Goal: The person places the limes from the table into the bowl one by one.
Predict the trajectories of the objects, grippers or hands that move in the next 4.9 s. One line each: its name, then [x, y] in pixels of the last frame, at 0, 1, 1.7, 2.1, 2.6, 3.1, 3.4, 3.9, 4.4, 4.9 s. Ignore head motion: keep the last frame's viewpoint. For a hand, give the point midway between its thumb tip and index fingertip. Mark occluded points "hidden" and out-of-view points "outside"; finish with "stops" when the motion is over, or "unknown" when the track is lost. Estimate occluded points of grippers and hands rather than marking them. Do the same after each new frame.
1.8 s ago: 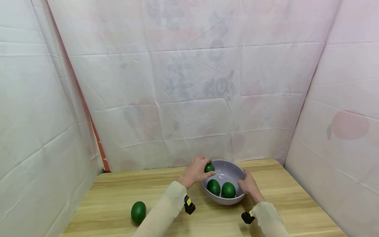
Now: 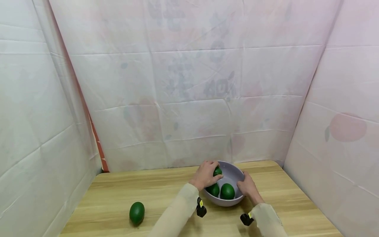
green lime: [216, 172] [215, 172] [215, 176] [214, 178] stops
left hand: [228, 173] [227, 173] [227, 177] [226, 180] [225, 180] [225, 180] [225, 179] [226, 178] [227, 172] [217, 169]

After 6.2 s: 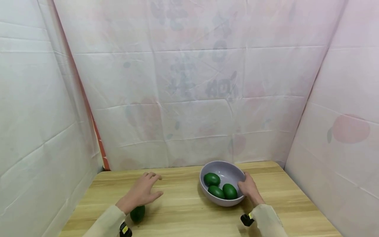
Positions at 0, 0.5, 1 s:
left hand: [168, 188] [159, 205] [155, 216]

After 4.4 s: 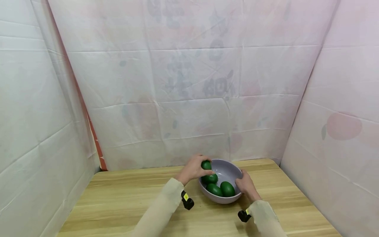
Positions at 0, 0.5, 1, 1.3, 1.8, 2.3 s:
green lime: [205, 165] [216, 164] [219, 166] [222, 167] [224, 171] [224, 178]
left hand: [220, 170] [230, 167] [233, 168] [235, 169] [237, 171] [236, 177]

